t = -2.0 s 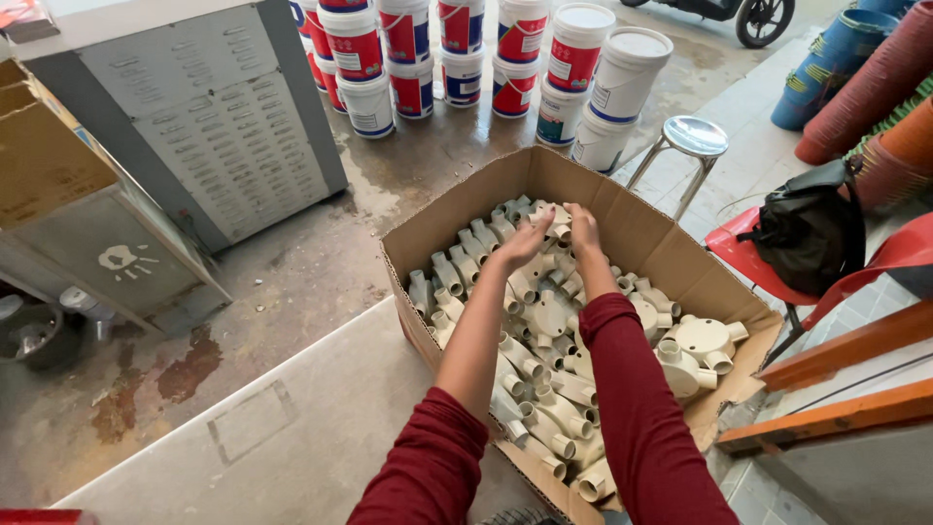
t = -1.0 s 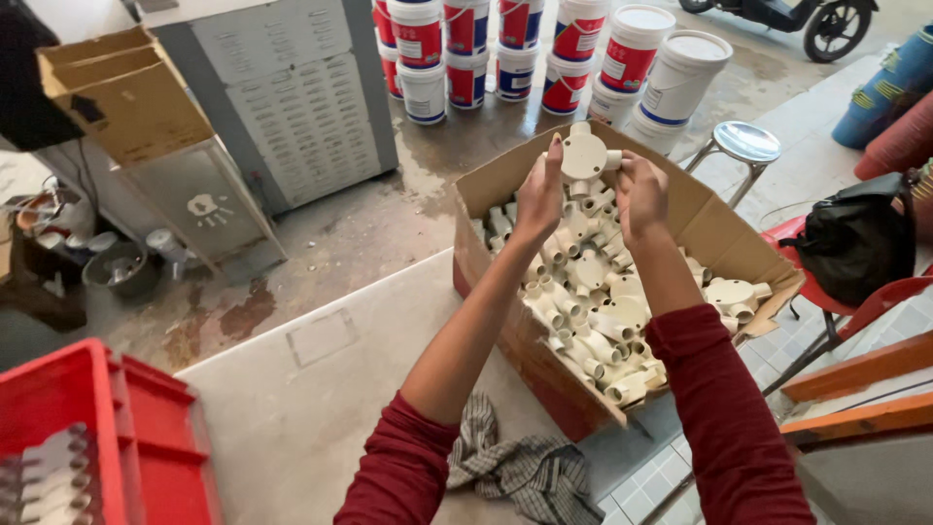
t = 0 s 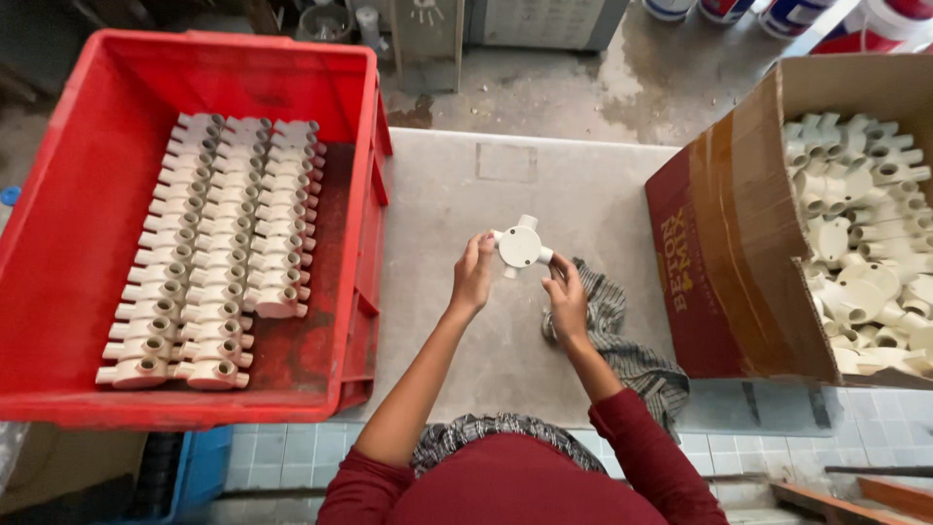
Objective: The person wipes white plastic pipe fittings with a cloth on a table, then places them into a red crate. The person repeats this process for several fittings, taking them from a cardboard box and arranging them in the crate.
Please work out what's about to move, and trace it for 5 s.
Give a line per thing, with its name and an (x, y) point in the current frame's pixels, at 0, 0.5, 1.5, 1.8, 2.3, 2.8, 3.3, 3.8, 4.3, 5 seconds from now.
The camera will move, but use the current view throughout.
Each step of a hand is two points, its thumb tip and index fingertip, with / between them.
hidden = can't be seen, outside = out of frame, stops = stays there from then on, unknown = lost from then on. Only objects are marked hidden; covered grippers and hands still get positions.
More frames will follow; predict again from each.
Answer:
white four-way plastic pipe fitting: (520, 246) (496, 302) (495, 307) (495, 309) (496, 309) (499, 308) (497, 304) (496, 305) (502, 302) (500, 297)
gray checkered cloth: (620, 350) (620, 350) (598, 361) (600, 361) (598, 358) (597, 355) (594, 355) (602, 356) (616, 360) (598, 338)
left hand: (490, 235)/(488, 233) (480, 292)/(471, 298) (494, 339)/(488, 294) (495, 341)/(487, 294) (494, 344)/(488, 293) (496, 342)/(491, 296) (494, 335)/(484, 292) (494, 336)/(482, 290) (494, 332)/(493, 287) (516, 359)/(507, 307)
right hand: (544, 281)/(554, 252) (522, 319)/(526, 301) (500, 323)/(491, 304) (490, 330)/(487, 300) (495, 347)/(481, 329) (504, 334)/(497, 328) (489, 326)/(477, 314) (512, 314)/(498, 289) (543, 306)/(537, 297) (507, 270)/(502, 265)

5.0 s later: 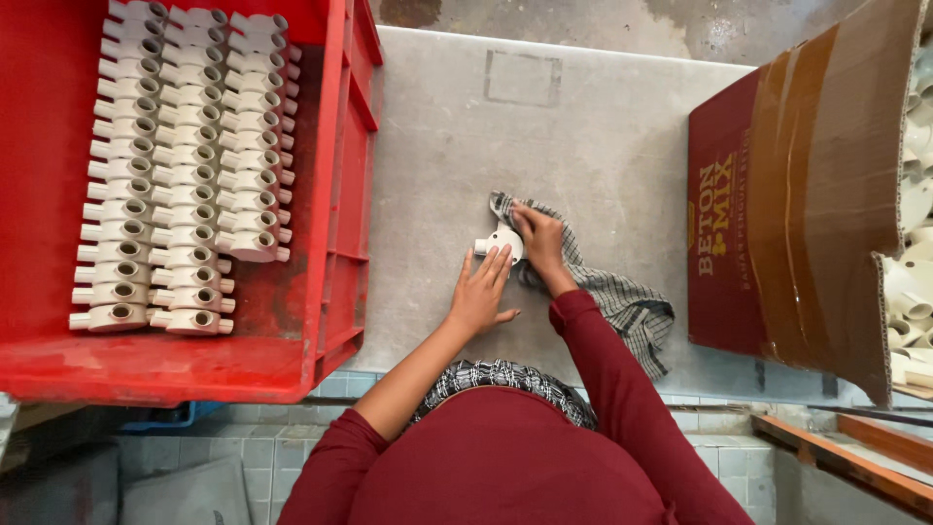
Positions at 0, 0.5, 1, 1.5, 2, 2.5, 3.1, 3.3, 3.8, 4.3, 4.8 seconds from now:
white four-way plastic pipe fitting: (504, 245) (506, 248) (505, 249) (504, 246) (507, 247) (511, 248) (512, 250) (513, 250) (513, 248) (508, 257) (517, 261)
gray checkered cloth: (608, 292) (617, 301) (616, 302) (613, 301) (629, 310) (634, 309) (622, 308) (624, 309) (627, 315) stops
right hand: (514, 214)/(509, 208) (543, 226)/(549, 205) (505, 223)/(506, 217) (523, 218)/(520, 211) (539, 235)/(536, 228) (534, 233)/(529, 226) (514, 226)/(510, 219) (527, 239)/(521, 228) (535, 258)/(531, 248) (534, 258)/(531, 249) (540, 247)/(533, 237)

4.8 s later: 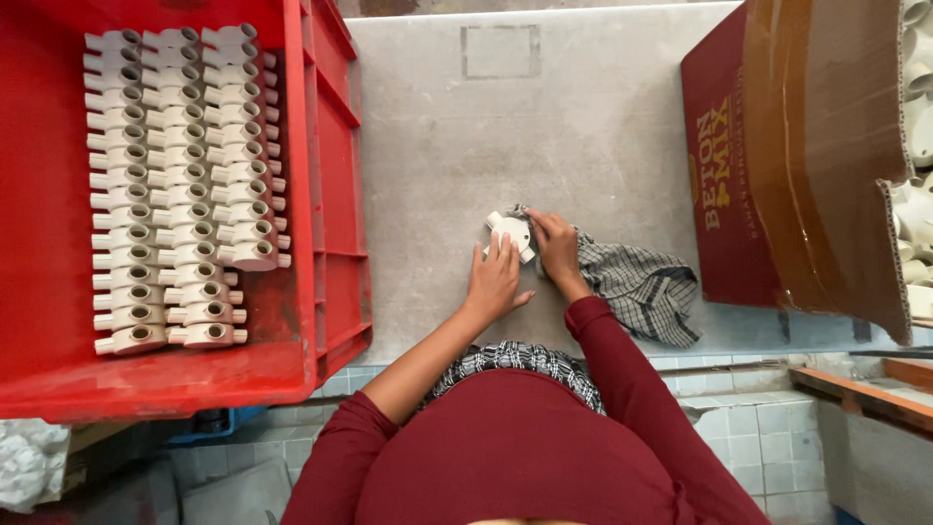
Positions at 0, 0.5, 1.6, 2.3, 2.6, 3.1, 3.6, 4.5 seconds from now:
gray checkered cloth: (625, 281) (644, 294) (637, 294) (630, 294) (631, 297) (628, 299) (636, 299) (639, 301)
left hand: (532, 295)/(514, 244) (510, 295)/(514, 246) (501, 288)/(509, 238) stops
right hand: (532, 221)/(524, 211) (544, 259)/(539, 254) (527, 254)/(523, 249) (521, 254)/(519, 249) (532, 236)/(526, 231) (519, 245)/(516, 234) (528, 262)/(536, 256) (554, 270)/(546, 260)

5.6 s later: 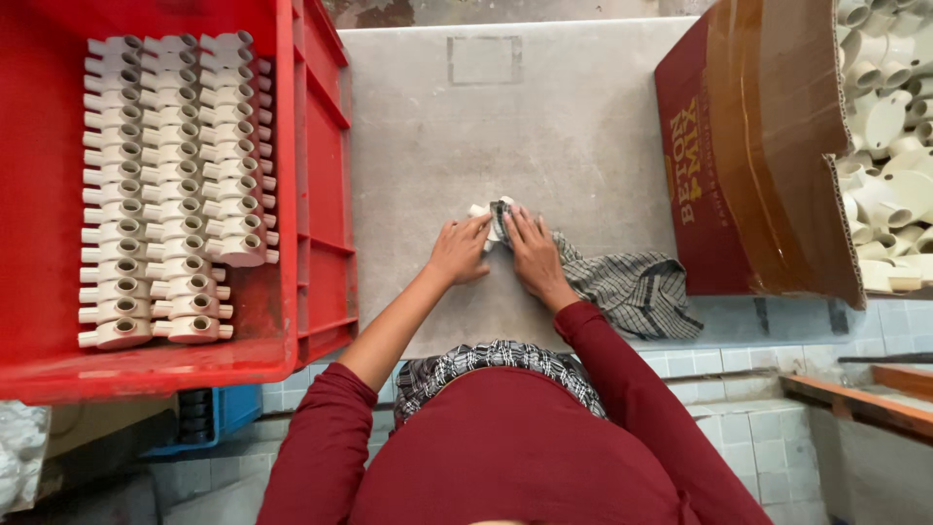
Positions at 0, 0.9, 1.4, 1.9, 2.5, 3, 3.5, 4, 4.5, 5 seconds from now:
white four-way plastic pipe fitting: (493, 222) (493, 214) (484, 219) (487, 220) (491, 221) (495, 220) (496, 219) (495, 218) (503, 228) (517, 216)
gray checkered cloth: (615, 286) (608, 280) (609, 281) (607, 281) (610, 285) (597, 282) (594, 279) (598, 278) (627, 287) (633, 286)
left hand: (488, 270)/(489, 225) (484, 247)/(482, 201) (490, 253)/(470, 206) (490, 252)/(472, 207) (496, 261)/(476, 204) (488, 221)/(479, 199) (493, 221)/(478, 199) (491, 221)/(481, 200) (523, 237)/(503, 193) (534, 248)/(516, 188)
right hand: (515, 241)/(503, 213) (487, 246)/(487, 213) (510, 240)/(508, 235) (489, 246)/(486, 243) (526, 242)/(518, 241) (498, 247)/(489, 239) (495, 247)/(490, 244) (499, 236)/(490, 222) (557, 236)/(556, 216) (557, 237)/(557, 216)

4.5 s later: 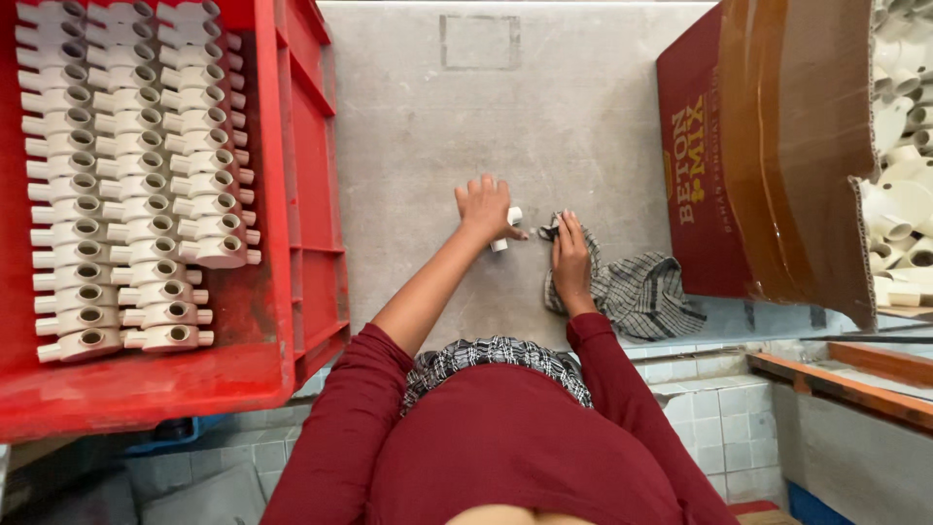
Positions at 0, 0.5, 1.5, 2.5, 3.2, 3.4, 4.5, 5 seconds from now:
white four-way plastic pipe fitting: (501, 227) (520, 218) (494, 260) (497, 252) (488, 248) (486, 248) (479, 246) (493, 251)
gray checkered cloth: (628, 290) (634, 289) (612, 293) (604, 294) (603, 290) (601, 288) (598, 288) (611, 290)
left hand: (523, 237)/(502, 190) (537, 253)/(518, 188) (502, 285)/(488, 233) (482, 269)/(482, 229) (486, 270)/(461, 213) (488, 270)/(459, 214) (486, 267)/(463, 220) (489, 271)/(470, 222)
right hand: (558, 237)/(557, 216) (558, 238)/(558, 217) (502, 263)/(495, 259) (488, 275)/(483, 271) (493, 245)/(485, 233) (492, 238)/(485, 232) (489, 242)/(479, 243) (496, 227)/(491, 226)

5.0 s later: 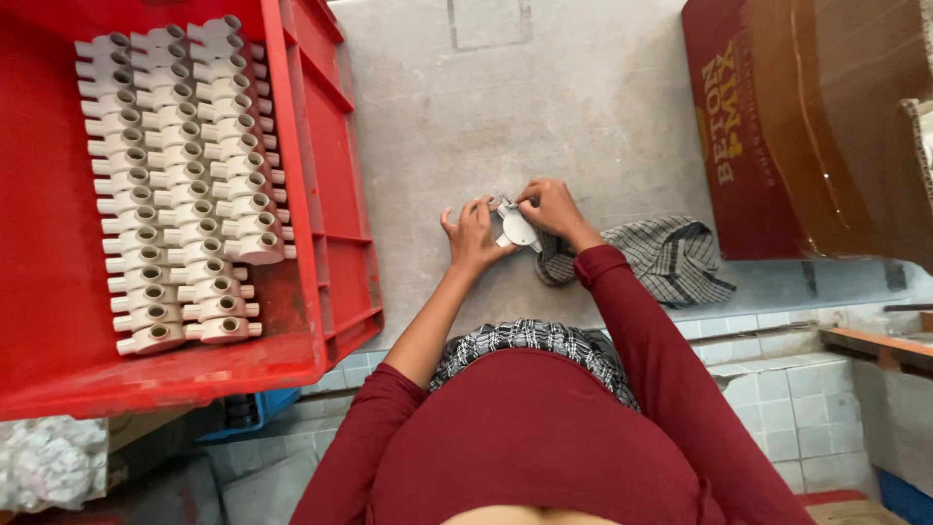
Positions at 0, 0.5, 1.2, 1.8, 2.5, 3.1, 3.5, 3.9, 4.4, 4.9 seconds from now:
gray checkered cloth: (646, 258) (647, 259) (607, 258) (615, 250) (630, 255) (628, 257) (622, 254) (630, 255) (633, 248) (642, 246)
left hand: (515, 248)/(493, 200) (516, 248)/(492, 201) (515, 244)/(486, 198) (511, 244)/(485, 197) (512, 244)/(497, 197) (504, 247)/(497, 200) (492, 234)/(495, 200) (505, 250)/(494, 199) (512, 247)/(496, 200) (513, 249)/(498, 203)
right hand: (520, 203)/(515, 203) (514, 203)/(517, 203) (507, 245)/(504, 216) (524, 260)/(500, 227) (525, 232)/(513, 215) (523, 262)/(499, 229) (506, 249)/(489, 228) (547, 261)/(531, 249) (543, 247)/(534, 209) (539, 211)/(522, 198)

